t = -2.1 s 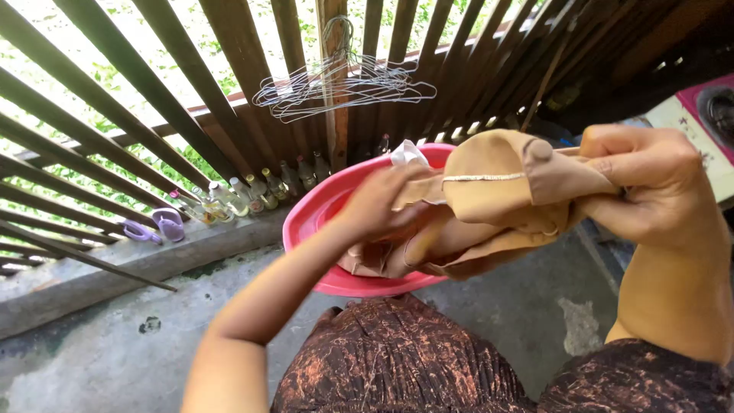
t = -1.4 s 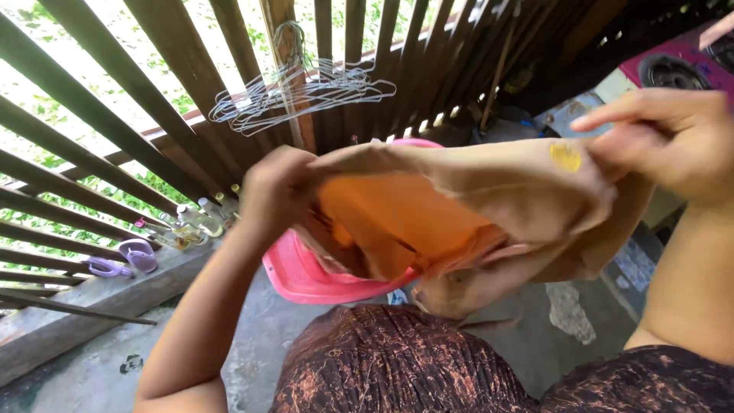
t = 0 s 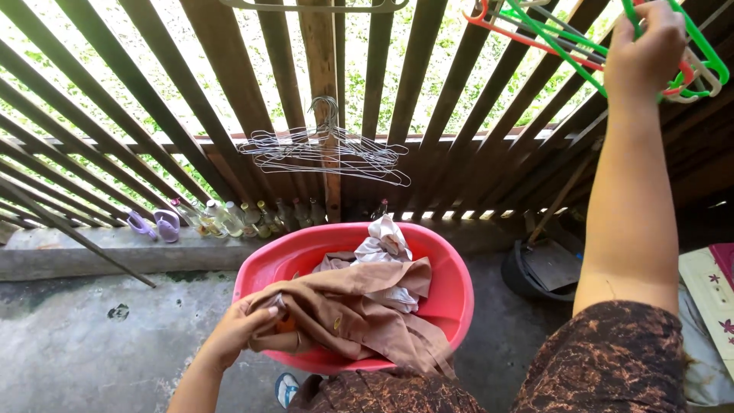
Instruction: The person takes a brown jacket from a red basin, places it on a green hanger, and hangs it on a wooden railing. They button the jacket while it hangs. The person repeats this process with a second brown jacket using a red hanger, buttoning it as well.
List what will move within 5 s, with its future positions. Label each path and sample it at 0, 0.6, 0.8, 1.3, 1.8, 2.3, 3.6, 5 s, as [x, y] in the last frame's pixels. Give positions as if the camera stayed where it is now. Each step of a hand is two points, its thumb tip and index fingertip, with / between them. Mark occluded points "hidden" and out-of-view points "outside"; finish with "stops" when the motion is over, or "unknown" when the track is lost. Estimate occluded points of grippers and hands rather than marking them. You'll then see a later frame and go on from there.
brown jacket with badges: [350, 312] [284, 328] [233, 364] outside outside outside outside outside
green plastic hanger: [602, 46] [486, 243] [360, 320] [153, 400] outside outside outside outside
left hand: [276, 313]/[286, 295] [222, 279]/[233, 238] [171, 320]/[183, 265] [105, 401]/[106, 393] outside outside outside outside
right hand: [628, 11]/[634, 14] [499, 249]/[500, 245] [375, 335]/[362, 322] [148, 403]/[116, 345] outside outside outside outside

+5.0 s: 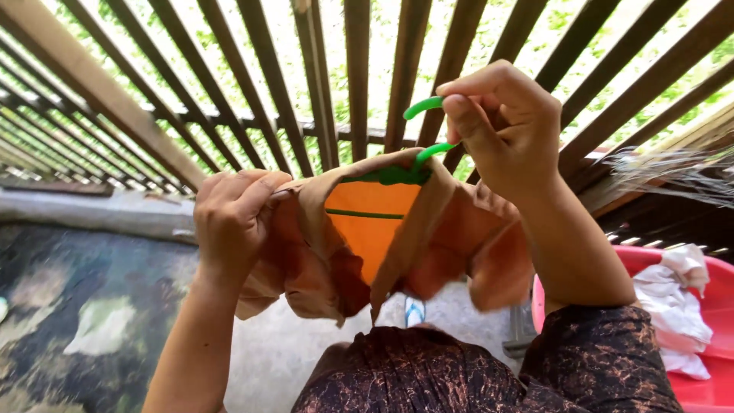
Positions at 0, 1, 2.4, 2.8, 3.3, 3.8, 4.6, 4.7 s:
brown jacket with badges: [373, 235] [443, 130] [463, 120] [464, 112] [443, 123] [452, 119] [448, 123] [447, 124]
green plastic hanger: [401, 172] [525, 32] stops
left hand: [268, 184]/[287, 180] [426, 117]/[398, 70] [436, 163]/[430, 150] [438, 178]/[430, 173] [448, 161]/[433, 155] [450, 169]/[440, 168] [448, 164]/[444, 161] [449, 166]/[447, 161]
right hand: [450, 97]/[446, 97] [579, 49]/[570, 23] [566, 54]/[576, 42] [466, 136]/[473, 128] [492, 163]/[501, 158] [465, 163]/[465, 156] [458, 163]/[458, 155] [457, 163]/[458, 154]

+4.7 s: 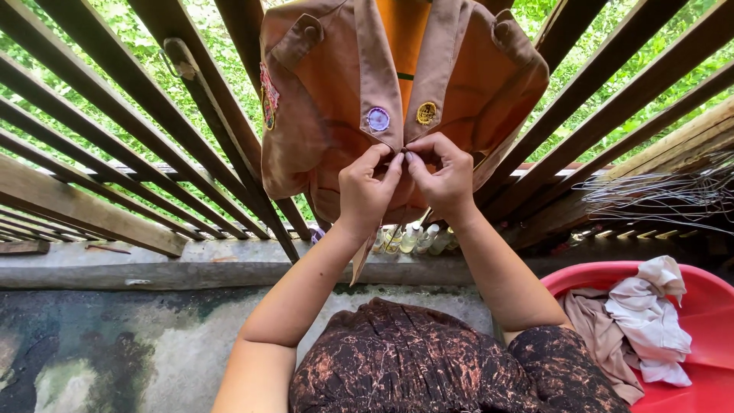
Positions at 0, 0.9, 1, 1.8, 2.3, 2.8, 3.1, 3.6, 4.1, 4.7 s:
brown jacket with badges: [396, 115] [398, 114] [398, 115] [400, 114] [404, 114] [400, 111] [401, 112] [396, 115] [394, 115] [387, 134]
left hand: [400, 157]/[397, 152] [402, 150]/[402, 144] [407, 150]/[404, 145] [408, 153]/[401, 150] [407, 159]/[403, 150] [401, 157]/[404, 153] [405, 156]/[402, 147] [346, 131]/[337, 120] [262, 113]/[260, 112] [230, 75]/[231, 89]
right hand: [408, 154]/[408, 145] [400, 162]/[413, 141] [402, 162]/[413, 140] [416, 151]/[413, 145] [417, 152]/[414, 146] [410, 145]/[407, 140] [413, 142]/[409, 137] [456, 121]/[472, 109] [518, 79]/[527, 63] [552, 71]/[553, 69]

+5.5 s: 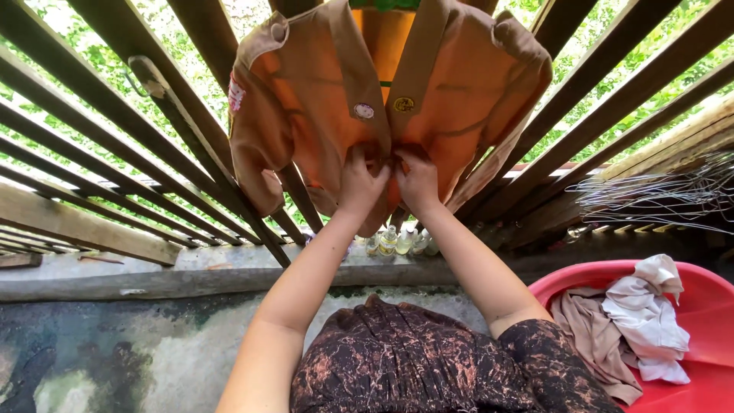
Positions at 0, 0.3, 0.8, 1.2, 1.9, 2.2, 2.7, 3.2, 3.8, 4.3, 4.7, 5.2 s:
left hand: [388, 165]/[368, 147] [382, 161]/[372, 158] [380, 169]/[375, 170] [377, 172]/[378, 170] [386, 179]/[381, 174] [387, 179]/[383, 176] [388, 186]/[380, 188] [385, 192]/[373, 185] [369, 190]/[370, 183] [370, 207]/[365, 198] [374, 207]/[370, 200] [374, 210]/[371, 203]
right hand: [398, 162]/[394, 150] [387, 167]/[384, 156] [384, 171]/[385, 164] [386, 173]/[387, 166] [389, 184]/[389, 173] [392, 185]/[389, 178] [385, 185]/[386, 180] [390, 200]/[383, 183] [380, 188]/[381, 179] [383, 205]/[388, 198] [386, 204]/[387, 199] [379, 209]/[379, 202]

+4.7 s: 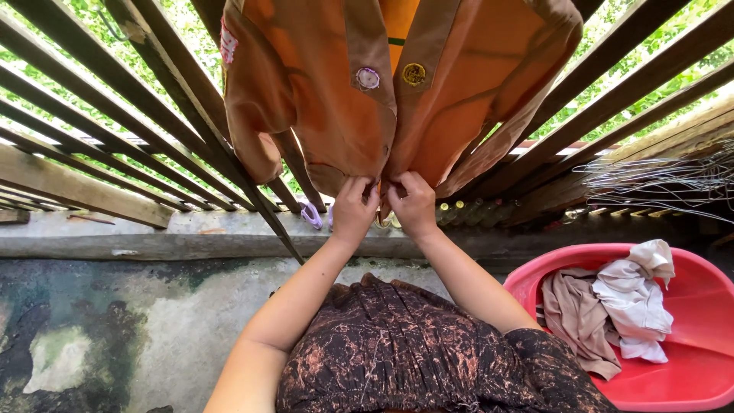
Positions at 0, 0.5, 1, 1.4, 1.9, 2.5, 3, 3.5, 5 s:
left hand: [377, 187]/[373, 179] [377, 189]/[374, 182] [378, 191]/[374, 185] [381, 191]/[376, 189] [390, 195]/[377, 192] [386, 192]/[381, 189] [374, 189]/[374, 189] [378, 212]/[371, 204] [374, 223]/[370, 220]
right hand: [390, 184]/[391, 179] [382, 189]/[383, 182] [385, 189]/[385, 183] [378, 201]/[385, 188] [384, 199]/[386, 192] [381, 200]/[384, 195] [385, 208]/[384, 196] [375, 213]/[378, 205] [375, 224]/[377, 221]

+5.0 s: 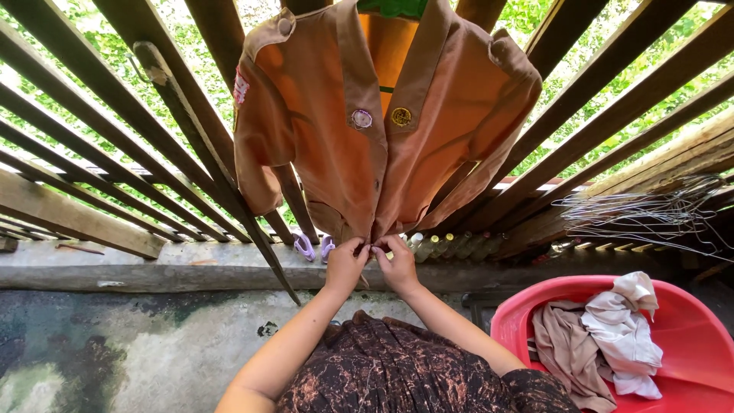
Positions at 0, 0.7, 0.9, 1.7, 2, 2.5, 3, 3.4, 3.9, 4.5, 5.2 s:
left hand: [372, 246]/[368, 243] [371, 248]/[369, 242] [368, 248]/[366, 244] [372, 251]/[368, 248] [374, 254]/[368, 252] [373, 254]/[368, 252] [376, 252]/[361, 244] [364, 255]/[360, 252] [362, 263]/[355, 256] [358, 269]/[353, 268] [367, 273]/[364, 270]
right hand: [373, 247]/[375, 244] [376, 247]/[377, 242] [369, 257]/[374, 241] [375, 251]/[376, 245] [377, 249]/[375, 244] [377, 250]/[378, 247] [374, 252]/[371, 246] [365, 266]/[370, 255] [371, 262]/[373, 256] [369, 271]/[380, 271] [370, 274]/[370, 267]

